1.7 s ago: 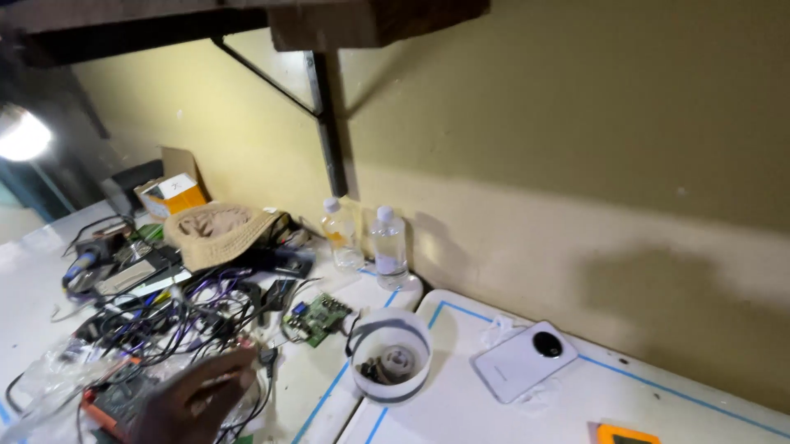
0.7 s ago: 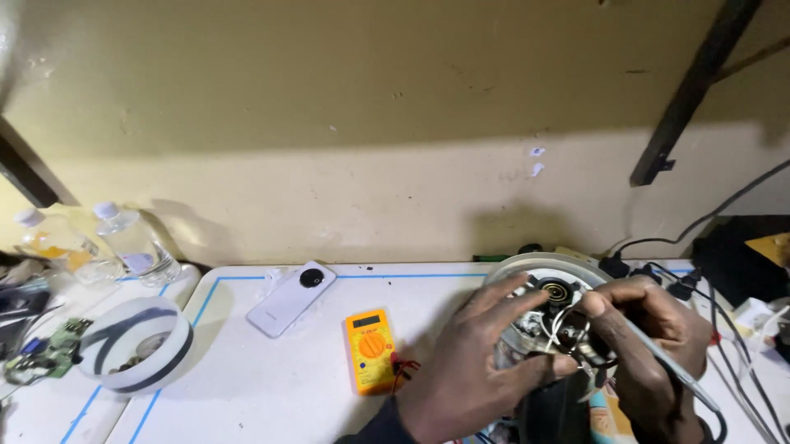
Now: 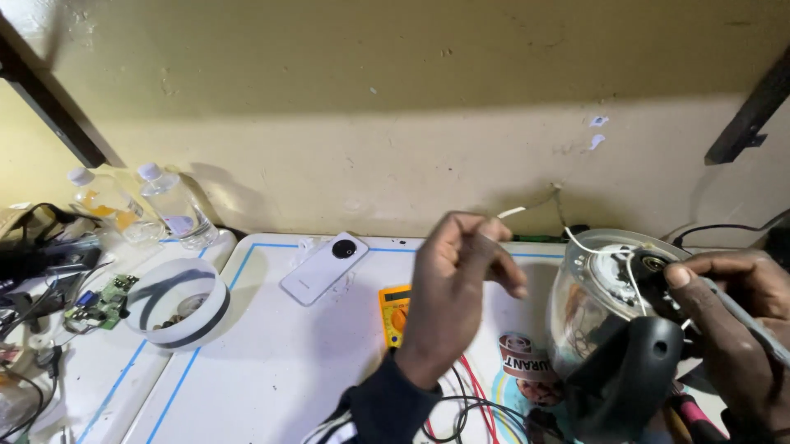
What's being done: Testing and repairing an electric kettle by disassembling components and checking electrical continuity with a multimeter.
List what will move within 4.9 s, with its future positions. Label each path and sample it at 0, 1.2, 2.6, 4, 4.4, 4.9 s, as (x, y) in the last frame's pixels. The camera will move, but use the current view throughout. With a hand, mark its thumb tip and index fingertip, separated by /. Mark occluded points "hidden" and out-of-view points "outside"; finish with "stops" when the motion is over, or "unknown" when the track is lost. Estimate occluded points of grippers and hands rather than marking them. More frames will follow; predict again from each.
stainless steel electric kettle: (621, 327) (586, 311) (515, 284) (490, 261) (507, 270) (528, 290)
black plastic kettle bottom cover: hidden (767, 340) (638, 307) (582, 313) (665, 287) (665, 287)
grey multimeter probe with black lead: (744, 321) (692, 300) (685, 414) (671, 349) (654, 390) (702, 380)
left hand: (494, 225)/(506, 237) (558, 308)/(571, 300) (513, 257)/(502, 242) (500, 269)/(495, 217) (520, 276)/(515, 228) (541, 302)/(539, 249)
right hand: (676, 273)/(683, 274) (635, 291)/(662, 239) (667, 386)/(641, 349) (624, 308)/(613, 295) (613, 351)/(606, 345) (668, 344)/(663, 326)

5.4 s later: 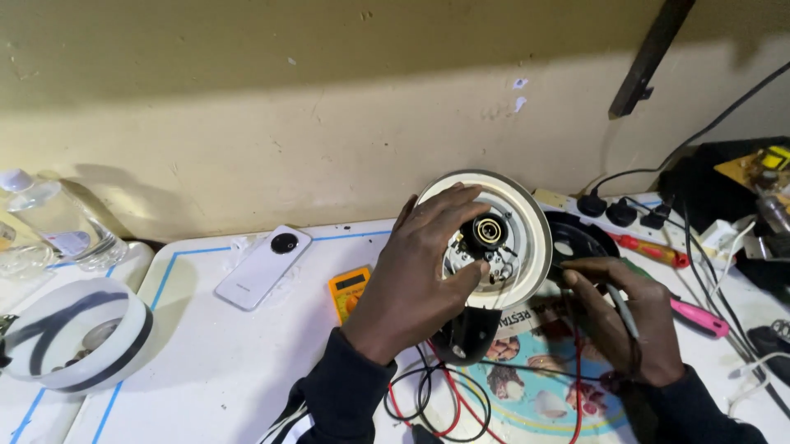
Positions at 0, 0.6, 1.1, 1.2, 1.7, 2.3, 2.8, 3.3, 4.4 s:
stainless steel electric kettle: (481, 253) (485, 254) (488, 252) (483, 251) (478, 240) (470, 239) (480, 233) (458, 251) (484, 239)
grey multimeter probe with black lead: (623, 312) (603, 230) (582, 246) (581, 249) (565, 251) (561, 248) (574, 240) (565, 305) (545, 362)
left hand: (482, 268)/(492, 207) (477, 266)/(498, 196) (480, 262)/(498, 192) (479, 261)/(499, 192) (425, 253)/(470, 190) (429, 234)/(432, 204) (411, 356)/(416, 351) (442, 314)/(420, 277) (418, 252)/(419, 239)
right hand: (571, 276)/(565, 267) (531, 232)/(535, 205) (523, 223)/(510, 217) (521, 221)/(511, 217) (518, 214)/(506, 204) (516, 212)/(501, 210) (537, 203)/(532, 203) (535, 271)/(526, 269) (501, 331)/(498, 317)

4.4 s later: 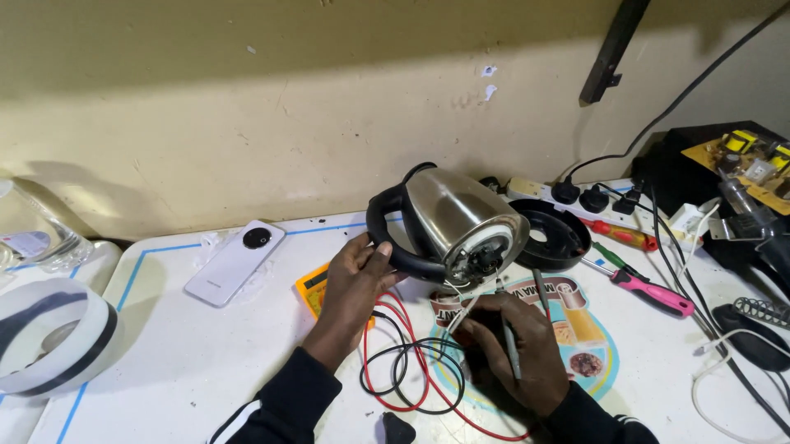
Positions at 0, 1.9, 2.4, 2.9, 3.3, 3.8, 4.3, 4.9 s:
stainless steel electric kettle: (454, 228) (424, 234) (424, 234) (424, 234) (428, 236) (426, 243) (451, 249) (480, 229)
grey multimeter probe with black lead: (511, 348) (555, 323) (561, 323) (576, 320) (602, 316) (552, 338) (596, 289) (566, 302)
grey multimeter probe with red lead: (541, 291) (517, 281) (517, 278) (501, 303) (581, 345) stops
left hand: (386, 244)/(389, 231) (399, 366)/(420, 344) unknown
right hand: (468, 319)/(466, 305) (524, 313)/(527, 299) (526, 310)/(525, 297) (533, 343)/(524, 309) (544, 335)/(547, 293) (545, 327)/(511, 319) (566, 273)/(569, 249) (535, 278)/(528, 267)

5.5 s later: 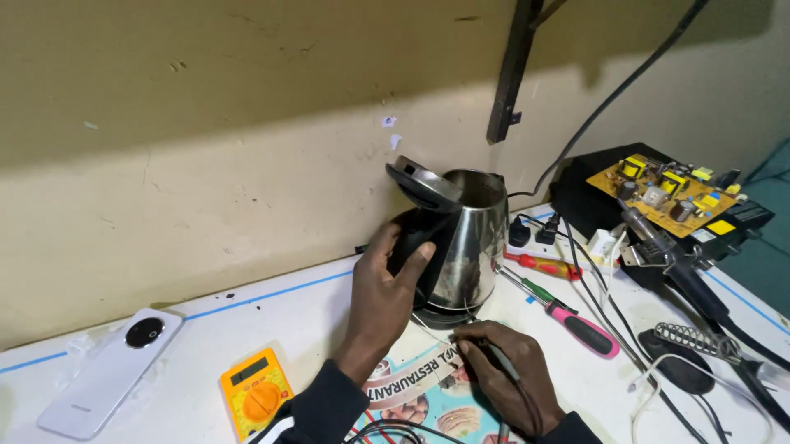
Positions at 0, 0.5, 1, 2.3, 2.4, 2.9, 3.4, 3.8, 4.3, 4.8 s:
round black kettle power base: hidden hidden outside outside outside outside outside outside outside (364, 410)
grey multimeter probe with black lead: (501, 359) (502, 365) (525, 391) (466, 439) outside (432, 441) (320, 339) (125, 277) (18, 291) (73, 395)
grey multimeter probe with red lead: (504, 432) (504, 432) outside (384, 419) (371, 432) (400, 403) (469, 359) outside outside (389, 400)
left hand: (430, 244)/(427, 219) (361, 273)/(359, 237) outside/(489, 433) (366, 428)/(364, 410) (378, 428)/(363, 420) outside/(394, 392) (265, 374)/(316, 332) (63, 350)/(99, 301) (5, 341)/(75, 283) (59, 411)/(143, 356)
right hand: (462, 340)/(452, 332) (456, 350)/(454, 351) (479, 349)/(475, 353) (413, 441)/(421, 399) (392, 443)/(396, 415) (419, 404)/(423, 389) (427, 407)/(499, 320) outside outside/(375, 413) (361, 417)/(378, 368)

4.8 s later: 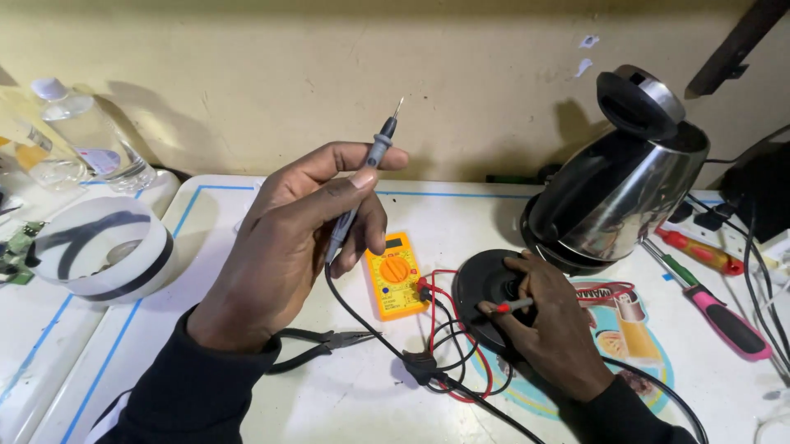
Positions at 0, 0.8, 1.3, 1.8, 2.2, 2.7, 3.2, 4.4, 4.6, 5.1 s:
round black kettle power base: (500, 300) (529, 289) stops
black power plug with cord: (421, 366) (488, 377) (569, 337) (539, 320) (534, 318) (540, 322) (533, 318) (536, 261) (547, 261) (542, 260)
grey multimeter probe with black lead: (367, 173) (435, 219) (309, 165) (516, 311) (515, 317) (500, 321) (497, 319) hidden hidden hidden
grey multimeter probe with red lead: (516, 305) (518, 393) (617, 351) (553, 338) (630, 302) (564, 328) (550, 337) (559, 332) (556, 317) (587, 312)
left hand: (368, 176)/(405, 166) (439, 226)/(463, 215) (347, 162)/(347, 149) (528, 322)/(526, 300) (541, 327)/(532, 288) (540, 310)/(549, 298) (532, 311)/(527, 326) (523, 283)/(512, 301) (536, 261)/(529, 279) (526, 255)/(535, 257)
right hand: (486, 310)/(508, 276) (513, 383)/(512, 377) (610, 351)/(610, 347) (556, 331)/(561, 335) (605, 313)/(589, 307) (558, 329)/(555, 339) (544, 339)/(538, 341) (561, 292)/(542, 269) (547, 280)/(546, 266) (562, 289)/(547, 261)

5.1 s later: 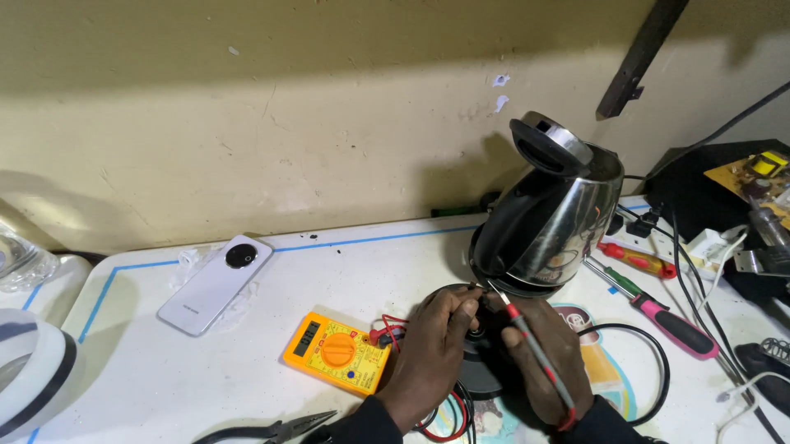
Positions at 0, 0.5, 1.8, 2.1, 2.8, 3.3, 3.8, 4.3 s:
black power plug with cord: (486, 303) (509, 319) (496, 300) (491, 305) (479, 317) stops
grey multimeter probe with red lead: (538, 352) (580, 354) (550, 334) (543, 355) (532, 368) (570, 366) (544, 341) (547, 344)
left hand: (470, 300)/(482, 297) (494, 330)/(490, 346) outside (575, 333)/(619, 331) (462, 317)/(466, 312) (487, 320)/(486, 296) stops
right hand: (510, 332)/(493, 299) (538, 307)/(513, 288) (503, 316)/(507, 289) (501, 323)/(505, 299) (490, 330)/(491, 326) (530, 313)/(492, 300) (508, 321)/(506, 311) (508, 322)/(506, 313)

